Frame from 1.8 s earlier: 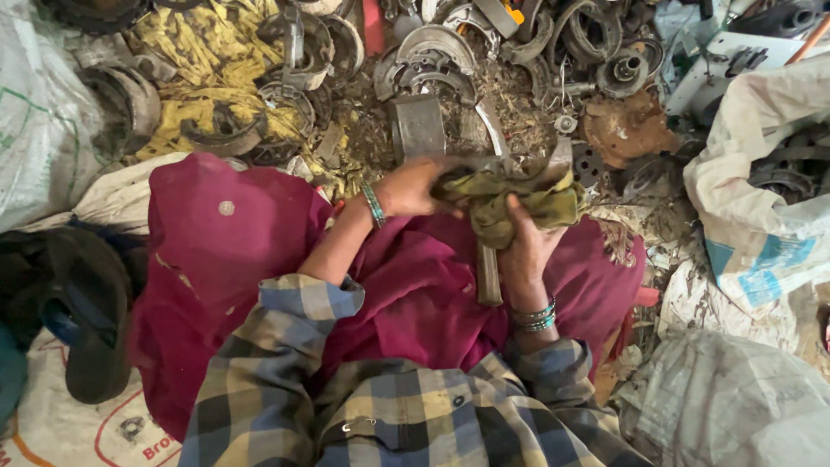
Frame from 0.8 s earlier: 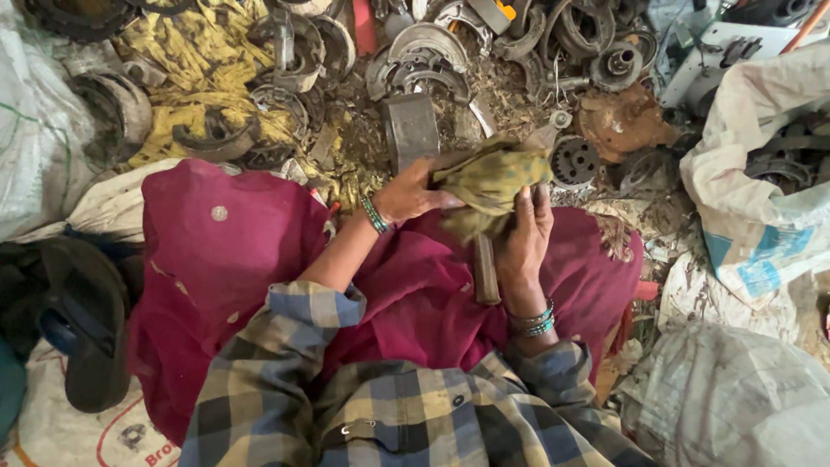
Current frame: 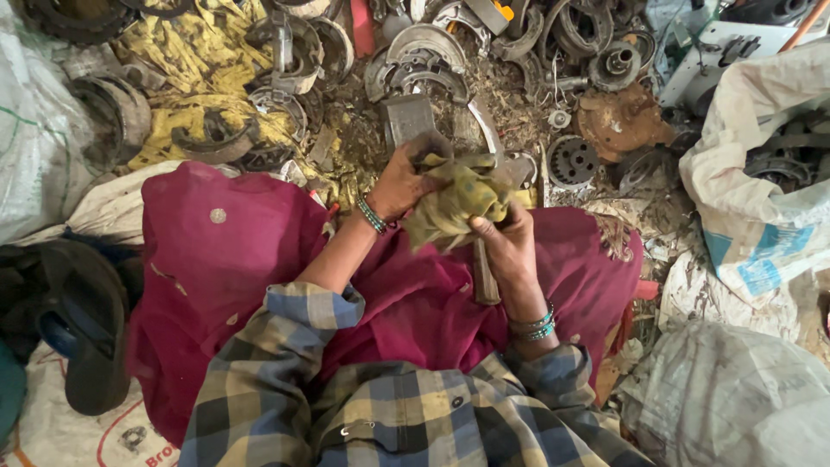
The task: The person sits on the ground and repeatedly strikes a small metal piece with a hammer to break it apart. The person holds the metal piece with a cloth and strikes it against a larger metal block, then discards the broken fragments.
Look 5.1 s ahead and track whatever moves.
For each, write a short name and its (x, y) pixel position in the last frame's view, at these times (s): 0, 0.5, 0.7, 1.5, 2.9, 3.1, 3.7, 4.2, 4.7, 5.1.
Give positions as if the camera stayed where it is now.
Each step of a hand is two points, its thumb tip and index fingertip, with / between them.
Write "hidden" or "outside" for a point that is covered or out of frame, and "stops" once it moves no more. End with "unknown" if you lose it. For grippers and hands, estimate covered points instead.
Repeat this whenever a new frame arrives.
wooden-handled hammer: (484, 257) (484, 257) (484, 257) (484, 257) (411, 203) (358, 198) (557, 202) (428, 147) (391, 172) (453, 195)
olive green cloth: (456, 201) (501, 172) (493, 175) (366, 137) (380, 147) (379, 147) (387, 140) (390, 137) stops
left hand: (457, 179)/(453, 157) (477, 202)/(472, 142) (480, 213)/(471, 137) (375, 161)/(359, 127) (377, 155)/(363, 147) (378, 150)/(370, 144) (383, 151)/(371, 140) stops
right hand: (474, 215)/(486, 182) (507, 191)/(521, 177) (497, 193)/(510, 172) (452, 215)/(468, 181) (458, 208)/(465, 198) (423, 196)/(444, 184) (488, 163)/(500, 150) (515, 144)/(522, 122) (469, 168)/(484, 166) (472, 143)/(492, 125)

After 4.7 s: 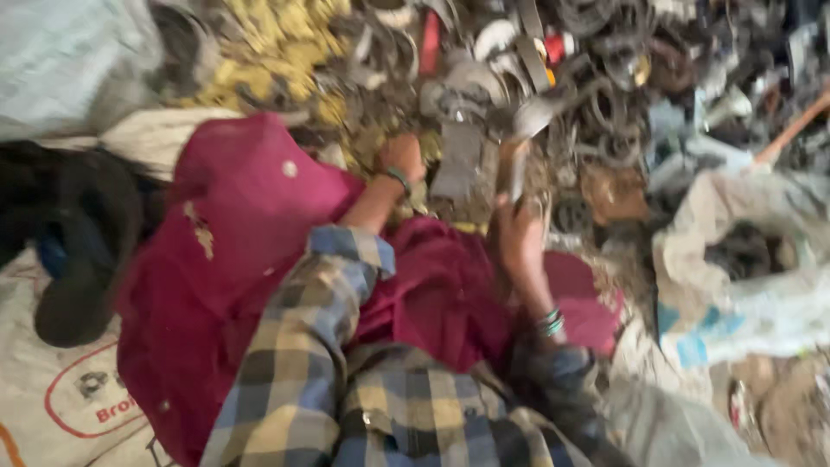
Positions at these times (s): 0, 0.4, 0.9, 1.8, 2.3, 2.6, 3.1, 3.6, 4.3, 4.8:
wooden-handled hammer: (514, 171) (607, 198) (740, 176) (568, 174) (727, 175) (489, 172) (714, 184) (705, 163) (697, 160) (522, 168)
olive green cloth: (427, 158) (431, 156) (426, 154) (426, 152) (423, 152) (419, 143) (421, 151) stops
right hand: (509, 200)/(519, 203) (533, 178)/(549, 169) (683, 164)/(715, 158) (513, 184)/(525, 179) (682, 156)/(713, 139) (492, 204)/(496, 196) (643, 168)/(651, 157) (663, 181)/(652, 182) (658, 214)/(639, 179) (515, 207)/(515, 211)

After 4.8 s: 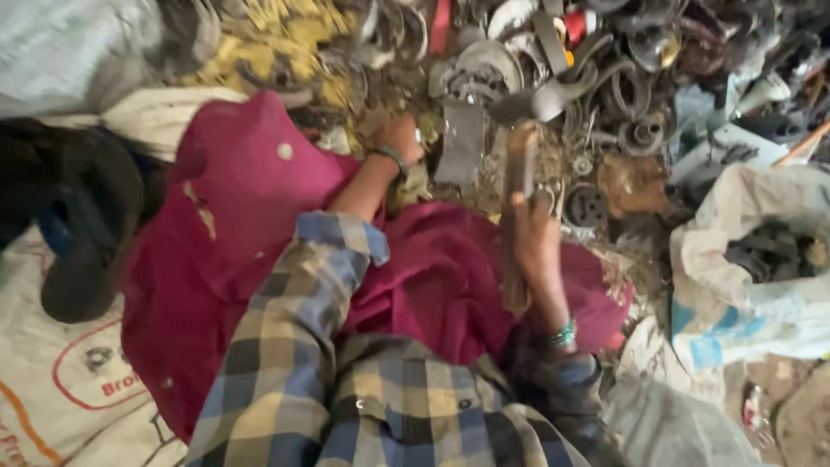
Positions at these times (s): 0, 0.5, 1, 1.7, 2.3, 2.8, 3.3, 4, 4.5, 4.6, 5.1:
wooden-handled hammer: (521, 169) (476, 177) (503, 225) (651, 211) (732, 209) (598, 202) (515, 204) (508, 239) (503, 248) stops
olive green cloth: (425, 148) (423, 150) (424, 135) (456, 142) (456, 146) (455, 152) (447, 136) (449, 147) (423, 158) (423, 154) (430, 163)
small curved metal brake shoe: hidden hidden (417, 127) (465, 140) (469, 138) (470, 149) (471, 139) (471, 123) (452, 155) (455, 164) (452, 168)
left hand: (417, 143)/(412, 132) (414, 149)/(411, 136) (428, 144)/(414, 118) (459, 164)/(453, 119) (454, 163)/(449, 123) (452, 160)/(448, 118) (437, 163)/(428, 141) (443, 153)/(446, 129) (430, 175)/(422, 130) (438, 154)/(424, 111) (441, 140)/(430, 147)
right hand: (520, 206)/(521, 210) (488, 212)/(494, 208) (500, 243)/(486, 257) (578, 237)/(564, 239) (639, 258)/(619, 239) (562, 245)/(557, 238) (500, 243)/(506, 237) (502, 250)/(484, 264) (497, 250)/(482, 264) stops

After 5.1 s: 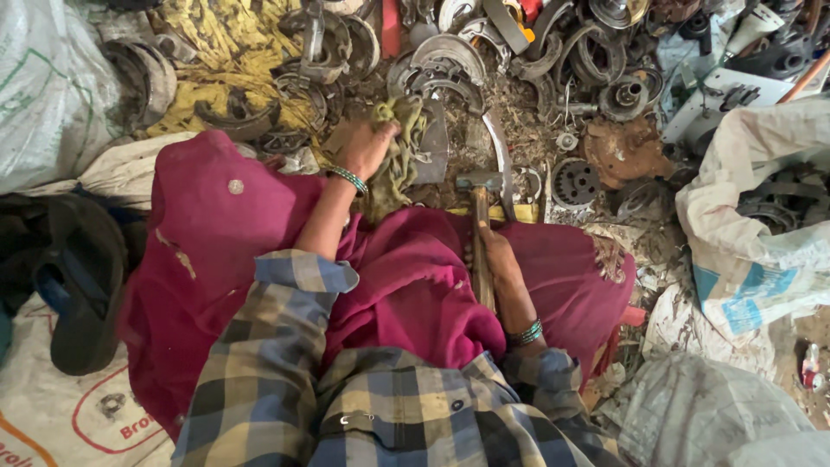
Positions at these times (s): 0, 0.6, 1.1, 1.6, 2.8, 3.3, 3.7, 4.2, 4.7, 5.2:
wooden-handled hammer: (480, 223) (477, 208) (477, 208) (475, 211) (497, 185) (457, 175) (527, 175) (467, 185) (458, 175) (466, 177)
olive green cloth: (398, 149) (415, 150) (418, 178) (386, 170) (380, 178) (383, 169) (401, 145) (400, 149) (393, 161) (400, 150)
small curved metal brake shoe: (420, 149) (450, 129) (448, 185) (409, 127) (407, 131) (407, 119) (416, 120) stops
left hand: (401, 124)/(395, 134) (424, 178)/(428, 132) (444, 176)/(443, 139) (401, 161)/(383, 151) (401, 147)/(370, 155) (400, 144)/(379, 147) (413, 147)/(396, 120) (410, 146)/(402, 113) (389, 150)/(400, 117) (389, 152)/(396, 120)
right hand: (482, 222)/(470, 239) (478, 213)/(507, 185) (463, 180)/(448, 183) (479, 219)/(477, 212) (475, 219)/(504, 190) (452, 214)/(474, 191) (501, 211)/(538, 179) (456, 209)/(472, 200) (447, 201)/(471, 181) (452, 209)/(473, 193)

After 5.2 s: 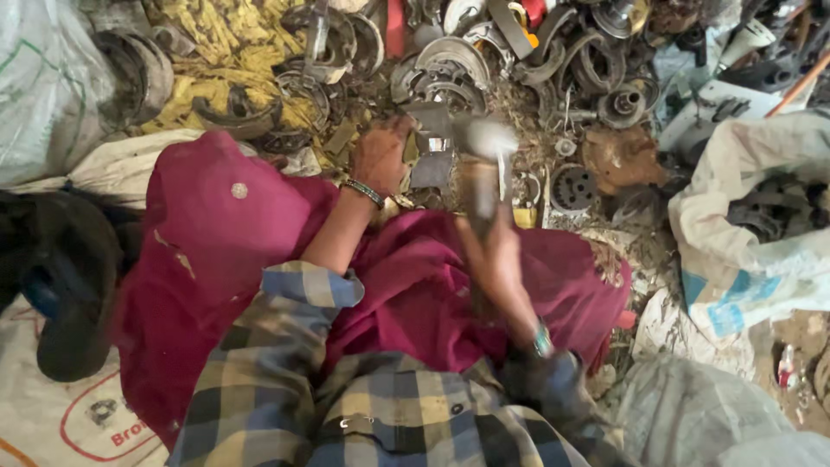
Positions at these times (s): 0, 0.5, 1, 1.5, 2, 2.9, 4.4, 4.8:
wooden-handled hammer: (481, 192) (535, 192) (555, 203) (497, 192) (481, 237) (489, 253) (521, 204) (538, 196)
olive green cloth: (410, 158) (413, 150) (407, 155) (398, 159) (392, 184) (425, 207) (413, 166) (419, 168)
small curved metal brake shoe: (432, 127) (433, 128) (430, 132) (416, 135) (430, 138) (493, 200) (442, 149) (446, 150)
left hand: (398, 160)/(406, 128) (403, 161)/(407, 122) (403, 160)/(406, 116) (416, 153)/(397, 132) (422, 168)/(420, 147) (456, 179)/(459, 167) (402, 170)/(398, 145) (410, 175)/(402, 165)
right hand: (463, 221)/(484, 205) (492, 221)/(515, 201) (509, 230)/(535, 207) (483, 219)/(498, 205) (476, 234)/(488, 235) (505, 202)/(522, 184) (490, 237)/(516, 213) (509, 226)/(528, 207)

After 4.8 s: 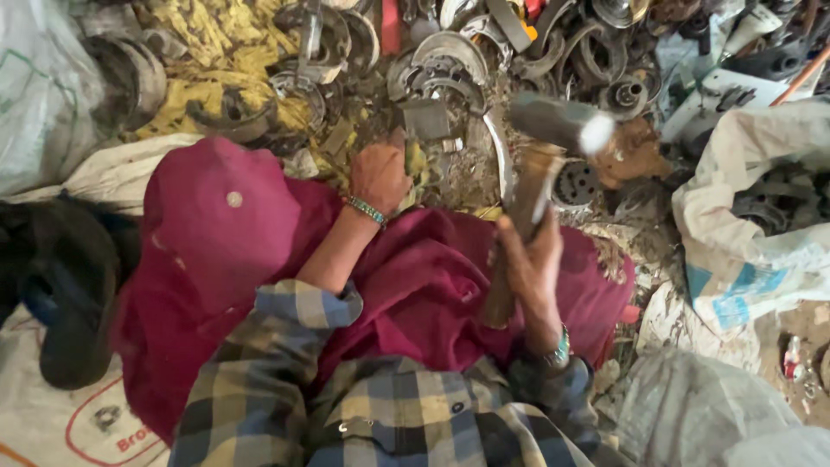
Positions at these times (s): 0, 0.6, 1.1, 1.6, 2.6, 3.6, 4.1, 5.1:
wooden-handled hammer: (534, 192) (513, 187) (487, 234) (504, 259) stops
olive green cloth: (414, 165) (411, 167) (410, 163) (404, 164) (405, 165) (422, 171) (434, 170) (444, 199)
left hand: (405, 172)/(396, 162) (407, 160)/(390, 142) (419, 150)/(389, 146) (413, 155)/(388, 151) (412, 150)/(387, 146) (433, 144)/(422, 131) (449, 166)/(440, 149) (292, 50)/(270, 42)
right hand: (505, 223)/(524, 203) (486, 220)/(509, 197) (481, 235)/(498, 237) (440, 155)/(466, 147) (450, 118)/(461, 113) (770, 222)/(766, 219) (486, 219)/(527, 164) (462, 211)/(482, 186)

